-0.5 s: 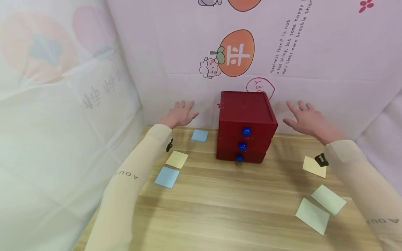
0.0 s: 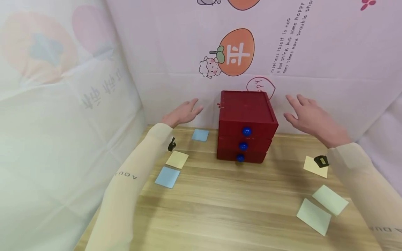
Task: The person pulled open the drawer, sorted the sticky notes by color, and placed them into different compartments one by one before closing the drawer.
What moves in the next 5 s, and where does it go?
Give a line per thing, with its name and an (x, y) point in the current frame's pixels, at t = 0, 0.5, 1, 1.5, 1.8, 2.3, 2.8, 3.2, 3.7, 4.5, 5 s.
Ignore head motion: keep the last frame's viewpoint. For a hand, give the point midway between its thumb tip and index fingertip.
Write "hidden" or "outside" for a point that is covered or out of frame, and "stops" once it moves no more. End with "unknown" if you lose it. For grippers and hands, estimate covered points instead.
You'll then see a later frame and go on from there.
left hand: (204, 103) (214, 102) (220, 105) (225, 107) stops
right hand: (290, 104) (279, 106) (261, 118) (246, 131) (243, 133) (243, 134) (245, 136) (245, 136) (245, 136) (246, 138) (246, 141)

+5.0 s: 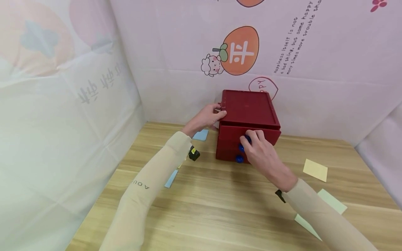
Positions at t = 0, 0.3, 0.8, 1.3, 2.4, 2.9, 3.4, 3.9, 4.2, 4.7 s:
red drawer with blue knob: (248, 135) (249, 136) (250, 138) (250, 141) (251, 143) stops
right hand: (248, 143) (248, 146) (249, 152) (249, 157) (248, 163) (252, 162) (275, 154) (302, 145) (308, 154) (317, 174)

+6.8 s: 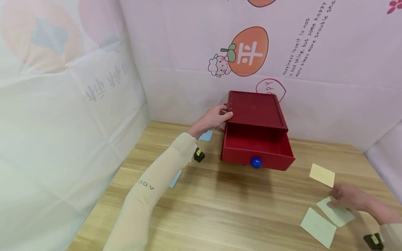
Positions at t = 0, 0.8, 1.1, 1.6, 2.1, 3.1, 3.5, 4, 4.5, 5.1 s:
pale green sticky note: (336, 211) (336, 211) (337, 206) (340, 197) (345, 180) (331, 146) (321, 134) (295, 129) (274, 138) (269, 145)

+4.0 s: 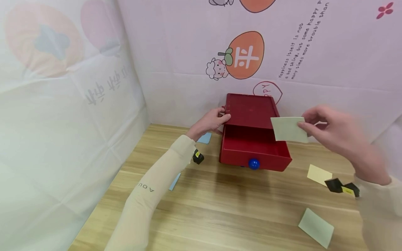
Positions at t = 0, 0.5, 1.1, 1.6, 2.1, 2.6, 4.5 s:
pale green sticky note: (290, 130) (270, 139) (266, 145) (257, 148) stops
right hand: (305, 126) (281, 133) (275, 139) (276, 139) (284, 137) (292, 143) (308, 210)

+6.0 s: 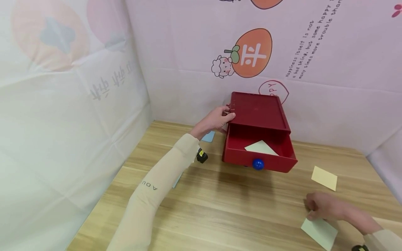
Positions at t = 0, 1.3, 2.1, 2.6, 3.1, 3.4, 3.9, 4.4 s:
pale green sticky note: (320, 231) (325, 212) (334, 182) (336, 161) (321, 140) (305, 135) (280, 136) (260, 135)
right hand: (313, 214) (323, 197) (339, 171) (346, 150) (336, 132) (319, 129) (291, 129) (273, 131)

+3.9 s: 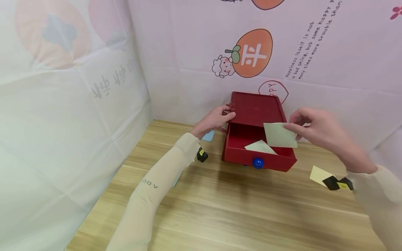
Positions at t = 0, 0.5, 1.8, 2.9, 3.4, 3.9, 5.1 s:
pale green sticky note: (280, 135) (261, 134) (247, 140) (241, 146) stops
right hand: (290, 128) (273, 130) (260, 137) (262, 138) (268, 143) (268, 151) (257, 168)

